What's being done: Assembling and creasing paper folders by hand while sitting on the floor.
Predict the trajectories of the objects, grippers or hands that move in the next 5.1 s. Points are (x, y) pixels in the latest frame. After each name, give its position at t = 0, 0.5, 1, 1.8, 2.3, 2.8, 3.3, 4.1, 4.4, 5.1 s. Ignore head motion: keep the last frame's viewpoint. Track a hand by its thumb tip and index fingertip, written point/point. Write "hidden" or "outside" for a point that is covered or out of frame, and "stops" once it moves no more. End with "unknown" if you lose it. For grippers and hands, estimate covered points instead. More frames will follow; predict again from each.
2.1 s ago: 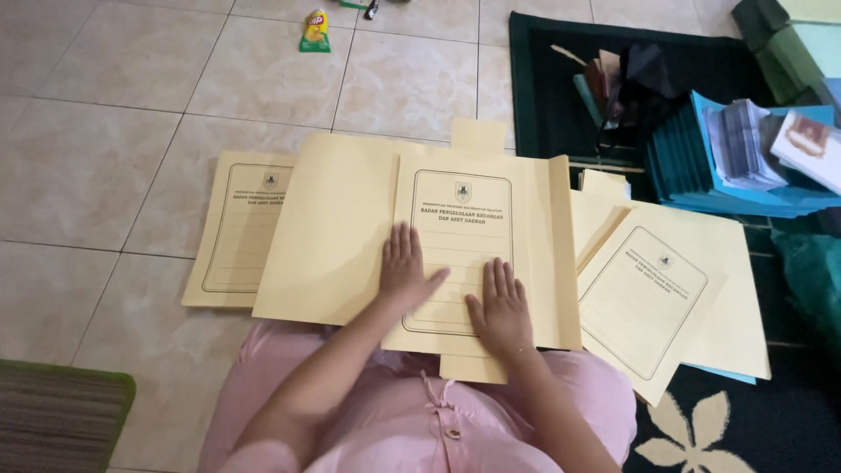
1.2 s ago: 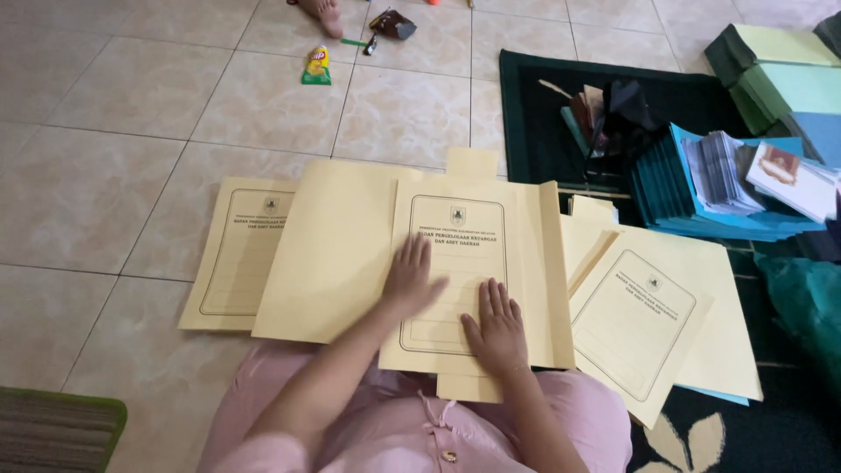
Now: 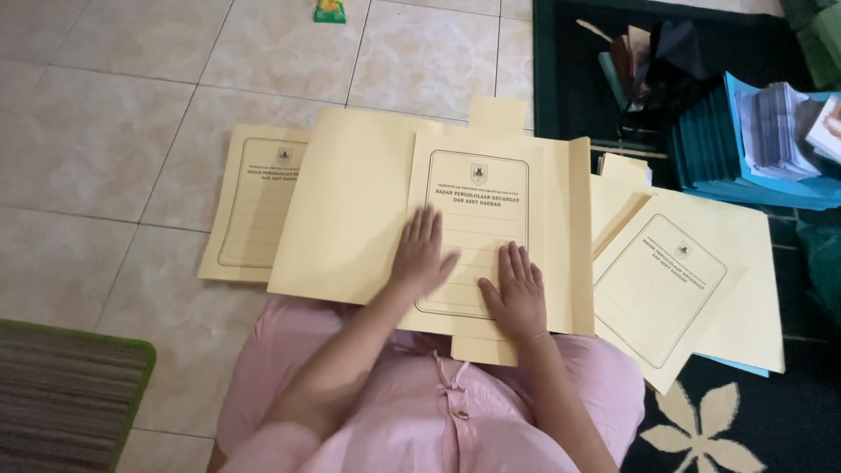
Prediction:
left hand: (459, 252)/(438, 214) (450, 293)/(433, 252) (449, 294)/(432, 252) (448, 292)/(431, 251) (447, 290)/(429, 247) (466, 188)/(442, 153) (453, 289)/(429, 254) (466, 294)/(439, 252) (470, 205)/(442, 171) (455, 297)/(435, 253)
right hand: (480, 280)/(504, 250) (490, 181)/(518, 162) (487, 285)/(515, 256) (482, 283)/(507, 254) (487, 215)/(511, 193) (490, 281)/(515, 254) (492, 281)/(516, 254) (491, 280)/(516, 254) (492, 282)/(517, 256) (486, 236)/(510, 211)

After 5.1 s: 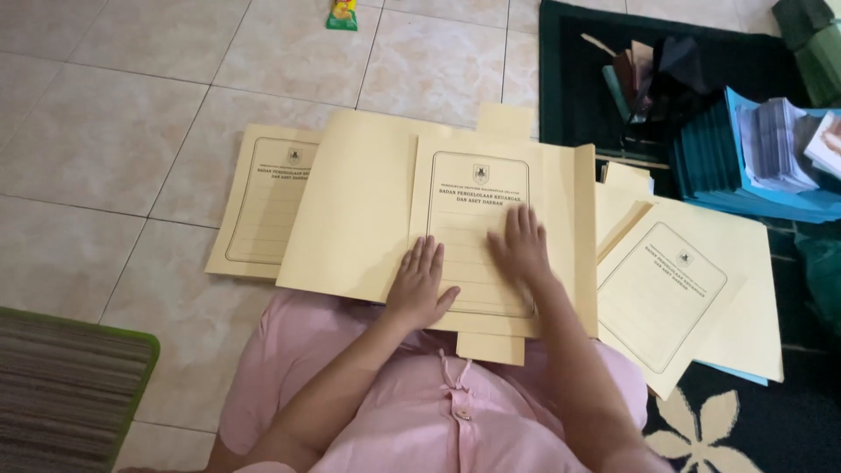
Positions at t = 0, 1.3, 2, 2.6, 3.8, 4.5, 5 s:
folded yellow folder with printed cover: (478, 234) (479, 232) (478, 231) (479, 232) (465, 219) (730, 236) (648, 258)
left hand: (458, 290)/(439, 248) (457, 287)/(439, 245) (467, 212)/(441, 177) (469, 203)/(447, 167) (400, 249)/(388, 230) (624, 272)/(609, 232) (620, 292)/(610, 257)
right hand: (489, 232)/(512, 208) (491, 256)/(513, 227) (492, 290)/(514, 260) (495, 288)/(516, 259) (517, 273)/(526, 252) (734, 326)/(764, 311) (660, 305)/(681, 303)

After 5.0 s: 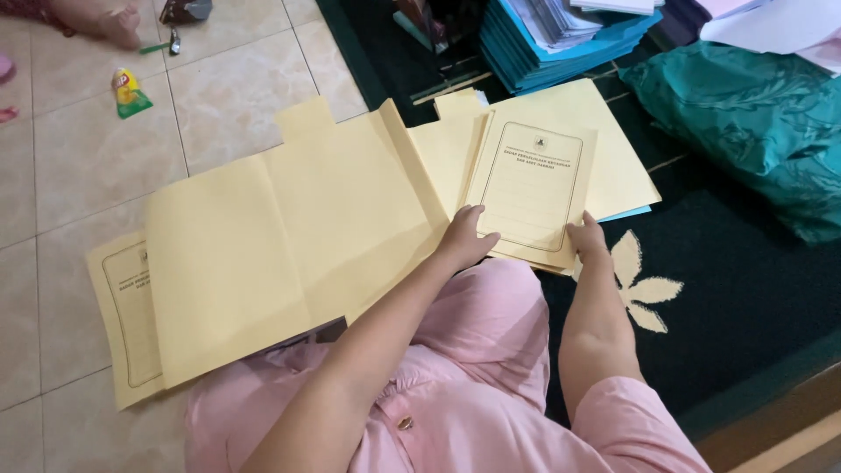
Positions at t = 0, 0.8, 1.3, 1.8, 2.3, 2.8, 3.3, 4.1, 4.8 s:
open yellow folder with flaps: (289, 236) (291, 241) (291, 239) (280, 244) (290, 240) (272, 247) (285, 243) (274, 245) (268, 257)
left hand: (499, 237)/(482, 209) (328, 275)/(296, 255) (331, 279)/(300, 257) (330, 284)/(299, 261) (331, 280)/(300, 258) (329, 281)/(300, 259) (331, 279)/(300, 257) (330, 277)/(300, 255) (328, 284)/(294, 262)
right hand: (569, 221)/(587, 209) (424, 253)/(453, 218) (367, 190)/(396, 162) (379, 226)/(399, 190) (361, 160)/(387, 132) (395, 261)/(423, 228) (368, 181)/(395, 152) (374, 239)/(404, 204) (376, 247)/(396, 209)

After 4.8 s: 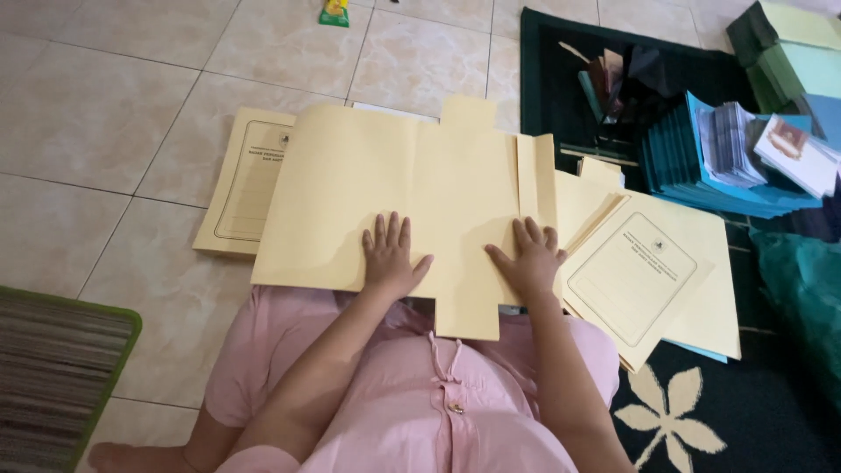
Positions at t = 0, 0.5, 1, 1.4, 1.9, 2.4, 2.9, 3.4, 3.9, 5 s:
left hand: (430, 256)/(405, 222) (456, 200)/(420, 172) (447, 282)/(422, 240) (456, 180)/(432, 150) (443, 289)/(422, 248) (448, 191)/(424, 159) (436, 258)/(410, 222) stops
right hand: (487, 246)/(515, 223) (488, 246)/(517, 225) (485, 243)/(516, 224) (487, 241)/(516, 224) (485, 246)/(515, 229) (489, 245)/(517, 229) (492, 231)/(516, 211) (494, 232)/(522, 215) (499, 182)/(529, 170) (502, 210)/(530, 198)

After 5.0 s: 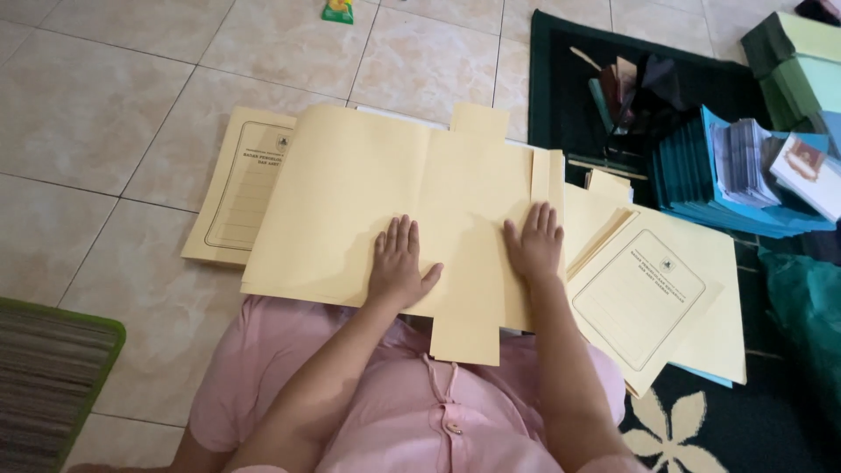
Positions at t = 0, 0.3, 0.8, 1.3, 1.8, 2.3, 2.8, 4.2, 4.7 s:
left hand: (439, 265)/(413, 226) (438, 266)/(411, 228) (452, 195)/(427, 161) (448, 250)/(425, 211) (444, 287)/(427, 243) (453, 190)/(430, 159) (444, 271)/(417, 232) (447, 270)/(422, 230) (448, 267)/(423, 229)
right hand: (507, 221)/(536, 208) (507, 248)/(536, 237) (503, 248)/(533, 237) (502, 248)/(530, 235) (503, 249)/(529, 235) (504, 249)/(531, 235) (496, 252)/(529, 236) (498, 235)/(526, 217) (496, 203)/(522, 188)

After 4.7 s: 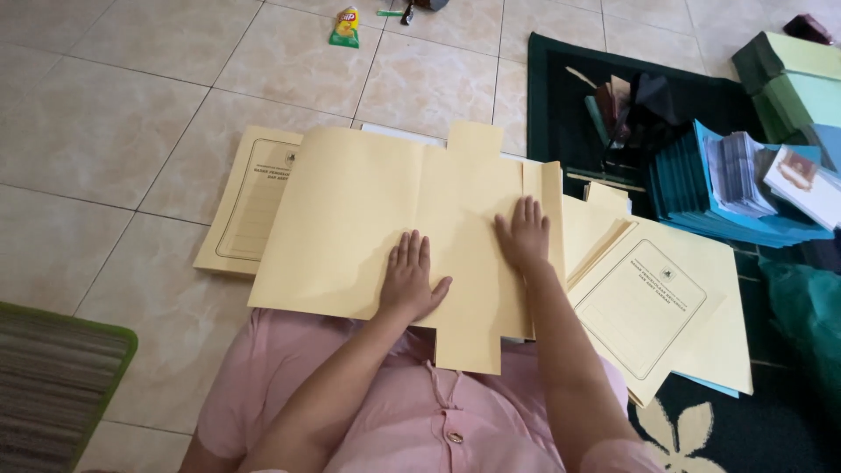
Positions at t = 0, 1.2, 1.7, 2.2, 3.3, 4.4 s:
left hand: (449, 278)/(424, 242) (435, 347)/(451, 262) (432, 339)/(452, 259) (435, 341)/(452, 259) (441, 327)/(451, 259) (436, 267)/(425, 234)
right hand: (495, 216)/(521, 201) (502, 269)/(534, 251) (502, 268)/(534, 250) (502, 266)/(533, 249) (502, 267)/(534, 249) (454, 297)/(468, 271)

